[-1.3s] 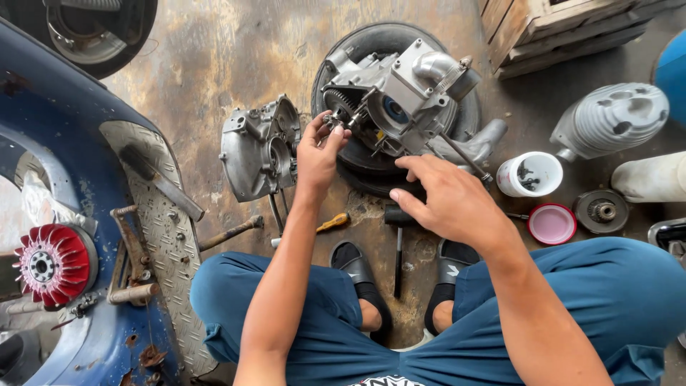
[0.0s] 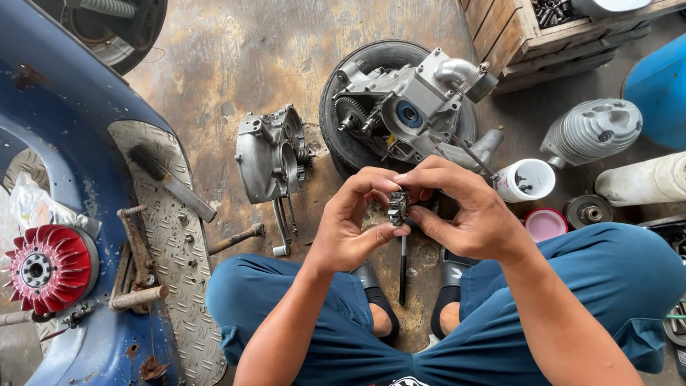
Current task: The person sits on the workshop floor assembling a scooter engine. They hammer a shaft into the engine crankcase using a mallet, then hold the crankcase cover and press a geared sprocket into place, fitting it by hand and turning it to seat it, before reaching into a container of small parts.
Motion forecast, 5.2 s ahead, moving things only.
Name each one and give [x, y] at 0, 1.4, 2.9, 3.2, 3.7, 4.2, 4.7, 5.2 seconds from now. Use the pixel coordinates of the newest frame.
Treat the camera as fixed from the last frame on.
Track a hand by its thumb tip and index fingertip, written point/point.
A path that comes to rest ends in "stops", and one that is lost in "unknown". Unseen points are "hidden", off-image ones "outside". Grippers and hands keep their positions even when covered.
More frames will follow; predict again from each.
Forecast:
left hand: [405, 231]/[393, 188] [399, 235]/[385, 185] [390, 226]/[398, 181] [389, 227]/[398, 182] [385, 226]/[402, 189] [385, 227]/[403, 192] [387, 229]/[403, 197] [398, 249]/[409, 206]
right hand: [408, 212]/[398, 182] [404, 221]/[399, 184] [404, 226]/[409, 186] [404, 227]/[410, 187] [404, 224]/[414, 193] [405, 226]/[417, 197] [404, 225]/[412, 198] [399, 226]/[409, 207]

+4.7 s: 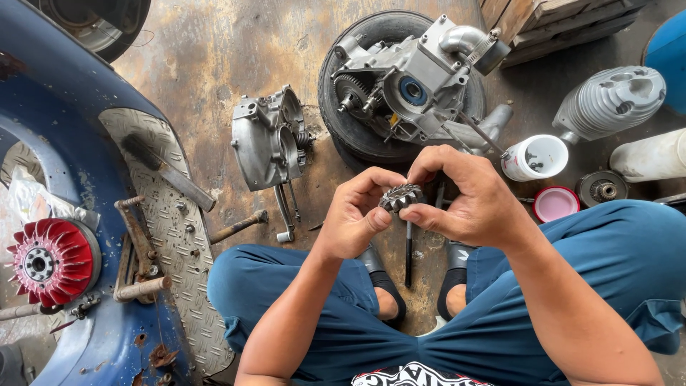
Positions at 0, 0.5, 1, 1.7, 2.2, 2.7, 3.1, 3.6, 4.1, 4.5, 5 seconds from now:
small toothed metal gear: [401, 197] [402, 201] [404, 204] [401, 198] [401, 194] [405, 167] [404, 166] [404, 170] [404, 172] [407, 175] [561, 154]
left hand: [388, 217]/[404, 182] [399, 237]/[410, 192] [395, 240]/[414, 197] [389, 226]/[412, 202] [393, 215]/[416, 199] [404, 184]/[423, 189] [392, 178]/[418, 172] [390, 179]/[415, 168] [387, 177]/[416, 174] [387, 186]/[414, 167] [442, 148]/[466, 138]
right hand: [405, 213]/[413, 184] [400, 213]/[410, 194] [402, 208]/[413, 195] [399, 209]/[413, 197] [401, 202]/[416, 192] [404, 172]/[414, 161] [400, 171]/[411, 160] [401, 177]/[412, 165] [401, 180]/[416, 170] [407, 179]/[415, 164] [560, 163]/[582, 151]

